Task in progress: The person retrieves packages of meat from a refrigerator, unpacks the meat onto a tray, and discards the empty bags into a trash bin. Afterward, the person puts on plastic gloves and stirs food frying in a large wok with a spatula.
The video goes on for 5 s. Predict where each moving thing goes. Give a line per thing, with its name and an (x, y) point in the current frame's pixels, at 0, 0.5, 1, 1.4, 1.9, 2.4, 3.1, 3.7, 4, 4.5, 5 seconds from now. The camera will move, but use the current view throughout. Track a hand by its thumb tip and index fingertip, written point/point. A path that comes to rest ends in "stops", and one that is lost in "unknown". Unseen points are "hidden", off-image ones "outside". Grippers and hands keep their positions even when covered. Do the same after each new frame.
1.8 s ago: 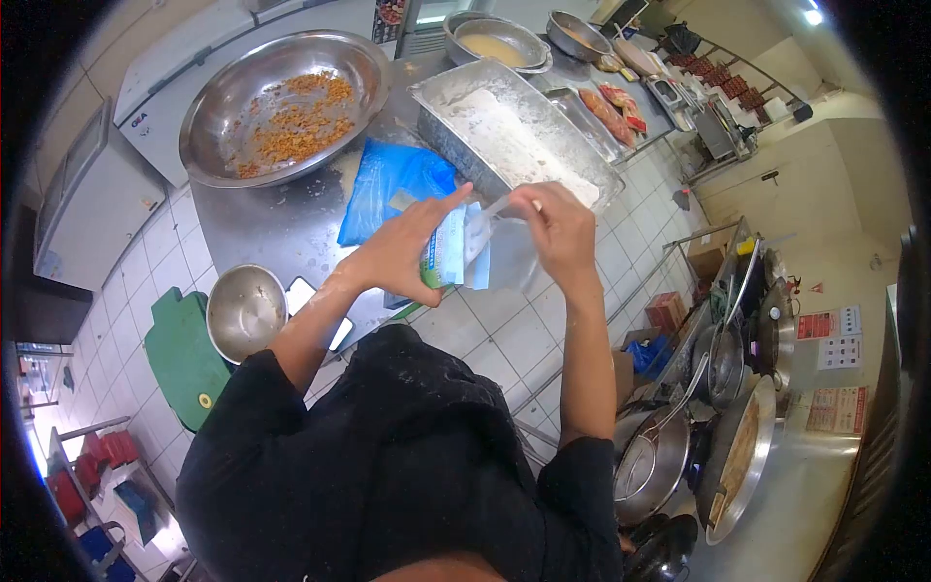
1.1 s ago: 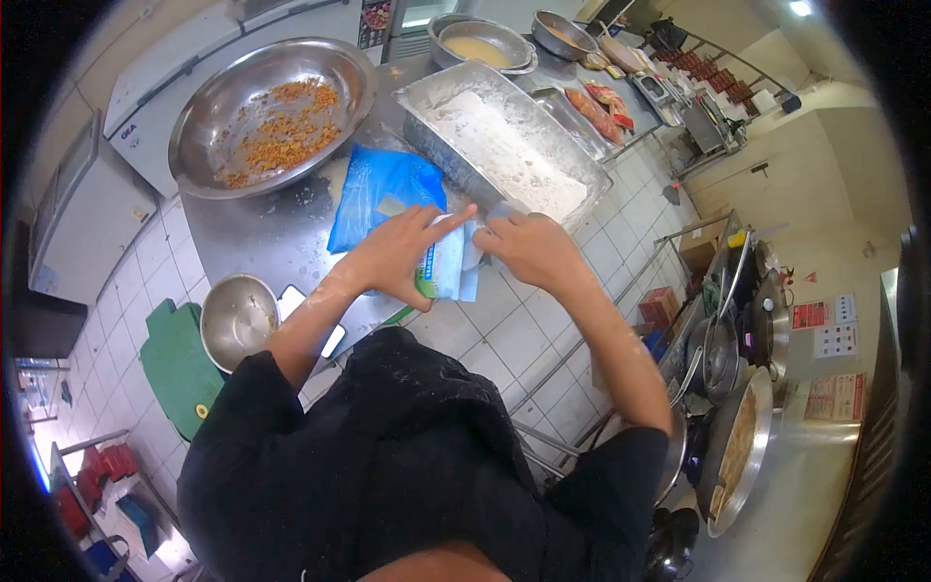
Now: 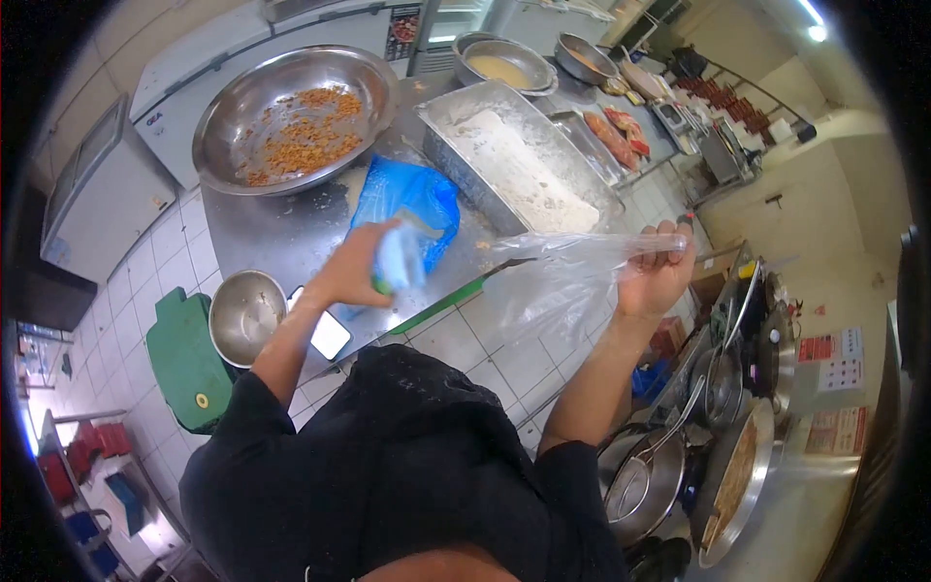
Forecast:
light blue glove packet: (399, 259) (286, 235) (286, 235) hidden hidden hidden hidden hidden hidden hidden hidden
clear plastic glove: (560, 276) (544, 300) (622, 361) (674, 320) (701, 246) (716, 252) (702, 191) (726, 243) (723, 263) (718, 288) (701, 302)
left hand: (388, 294)/(398, 223) (514, 290)/(521, 259) (606, 347)/(618, 336) (681, 304)/(673, 314) (711, 230)/(705, 234) (719, 252)/(716, 252) (702, 195)/(708, 187) (731, 250)/(728, 251) (723, 266)/(722, 268) (728, 294)/(722, 300) (719, 311)/(712, 311)
right hand: (683, 232)/(676, 259) (644, 268)/(642, 283) (714, 364)/(713, 352) (732, 347)/(731, 346) (708, 281)/(706, 287) (719, 259)/(719, 263) (727, 218)/(725, 224) (731, 251)/(731, 257) (720, 279)/(721, 283) (717, 295)/(717, 299) (713, 292)/(713, 296)

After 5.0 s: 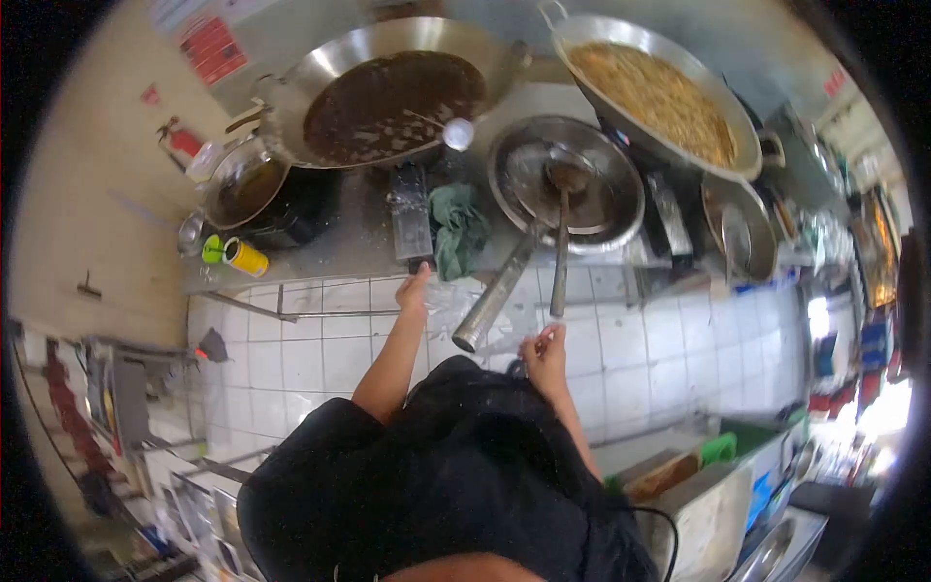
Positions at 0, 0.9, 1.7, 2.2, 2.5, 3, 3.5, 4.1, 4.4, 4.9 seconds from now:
clear plastic glove: (448, 306) (446, 303) (613, 369) (639, 353) (614, 361) (559, 393) (604, 390) (656, 385) (680, 382) (656, 331)
left hand: (422, 264)/(425, 272) (414, 268)/(414, 265) (627, 348)/(620, 348) (637, 377)/(628, 372) (631, 411)/(625, 403) (600, 432)/(596, 425) (610, 417)/(606, 413) (686, 374)/(676, 374) (690, 347)/(683, 347) (659, 276)/(658, 291)
right hand: (529, 339)/(538, 333) (612, 366)/(609, 372) (637, 361)/(652, 354) (644, 388)/(646, 389) (640, 397)/(641, 384) (646, 403)/(638, 394) (640, 378)/(638, 367) (703, 356)/(700, 342) (698, 350)/(692, 332) (753, 352)/(730, 329)

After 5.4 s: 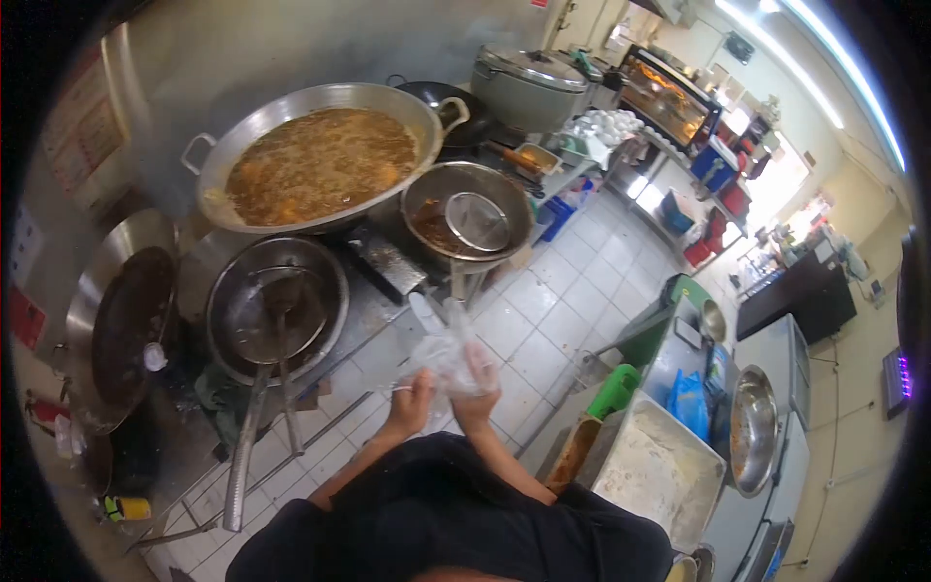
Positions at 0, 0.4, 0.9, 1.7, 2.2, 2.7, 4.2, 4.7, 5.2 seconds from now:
clear plastic glove: (422, 381) (385, 327) (392, 359) (404, 404) (383, 385) (417, 415) hidden (319, 470) (329, 492)
long metal spatula: (284, 361) (284, 361) (284, 361) (284, 361) (284, 361) (284, 361) (308, 293) (414, 123) (408, 119)
left hand: (423, 374)/(426, 392) (421, 372)/(407, 371) (441, 404)/(434, 402) (391, 347)/(402, 357) (465, 407)/(453, 390) (474, 453)/(464, 447) (317, 455)/(303, 423) (307, 470)/(296, 458) (303, 498)/(289, 488)
right hand: (449, 369)/(466, 342) (433, 362)/(427, 345) (439, 348)/(445, 320) (477, 360)/(434, 352) (472, 354)/(450, 330) (410, 355)/(424, 304) (387, 352)/(403, 335) (466, 154)/(459, 153) (427, 135)/(421, 133)

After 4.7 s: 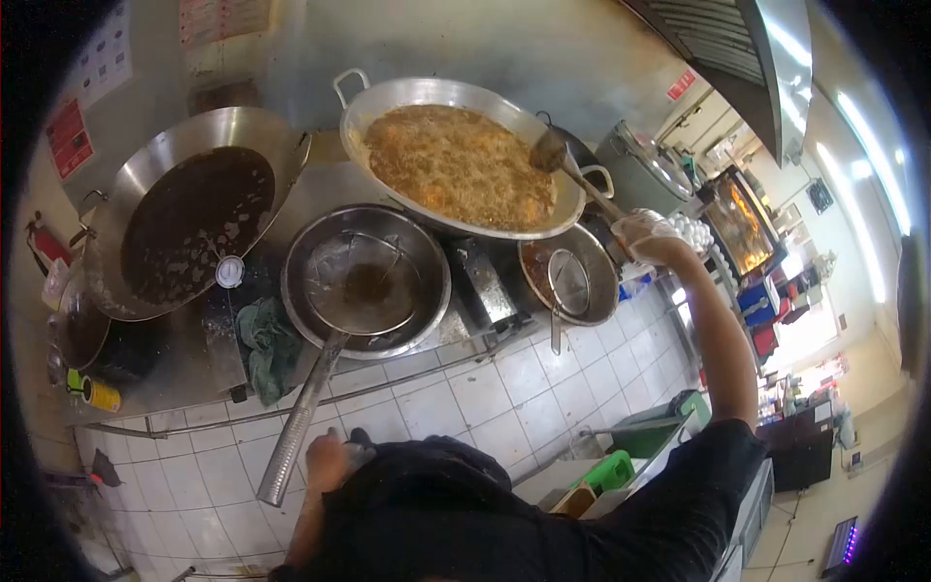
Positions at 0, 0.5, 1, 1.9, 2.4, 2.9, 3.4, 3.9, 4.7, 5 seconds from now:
clear plastic glove: (356, 455) (349, 478) (343, 476) (339, 434) (344, 437) (347, 433) (350, 430) (367, 412) (367, 415) (338, 415)
long metal spatula: (589, 186) (563, 168) (541, 149) (604, 182) (599, 219) (603, 198) (614, 212) (552, 221) (540, 215) (528, 216)
left hand: (343, 452)/(335, 436) (320, 475)/(307, 459) (334, 487)/(319, 469) (318, 448)/(310, 440) (335, 441)/(326, 434) (337, 437)/(331, 428) (350, 426)/(341, 426) (358, 426)/(351, 422) (360, 428)/(350, 412) (305, 395)/(292, 388)
right hand: (630, 242)/(622, 237) (579, 194)/(573, 189) (569, 186)/(558, 174) (663, 215)/(652, 212) (667, 264)/(651, 248) (678, 244)/(668, 234) (679, 279)/(665, 260) (619, 281)/(614, 268) (600, 270)/(590, 256) (587, 273)/(579, 259)

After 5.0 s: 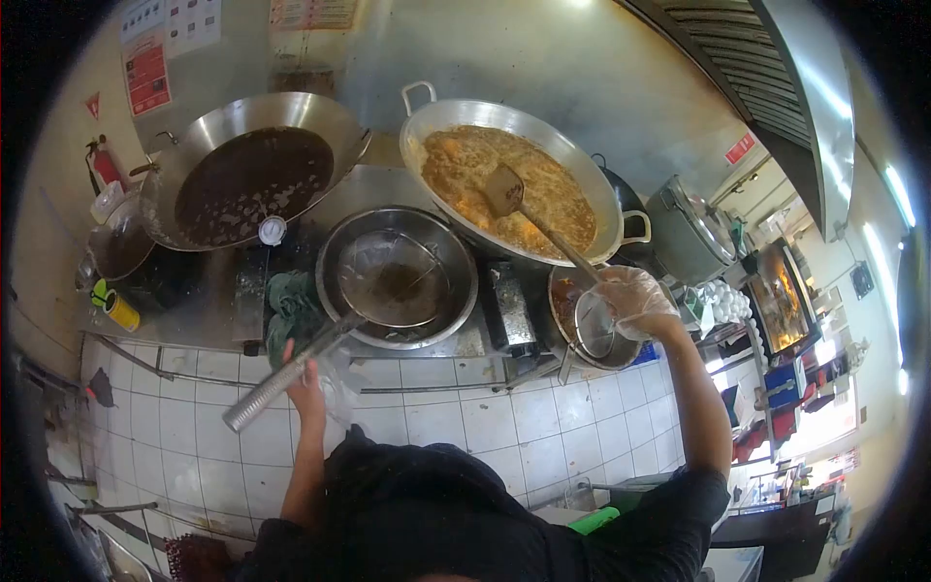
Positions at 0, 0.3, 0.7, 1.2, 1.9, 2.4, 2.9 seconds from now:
clear plastic glove: (336, 390) (310, 381) (280, 398) (318, 404) (350, 437) (353, 427) (408, 462)
long metal spatula: (553, 237) (546, 241) (546, 235) (550, 228) (485, 238) (413, 351) (415, 354)
large long-handled mesh strainer: (393, 276) (392, 279) (363, 296) stops
wide steel bowl: (397, 276) (396, 279) (377, 289) (367, 294) stops
left hand: (311, 362)/(302, 353) (274, 338)/(276, 333) (237, 378)/(241, 374) (274, 397)/(271, 392) (325, 400)/(332, 407) (336, 439)/(328, 408) (400, 435)/(377, 385)
right hand: (599, 300)/(595, 287) (596, 299)/(592, 289) (602, 290)/(599, 285) (605, 288)/(601, 278) (545, 334)/(543, 309) (453, 384)/(455, 367) (417, 432)/(423, 404)

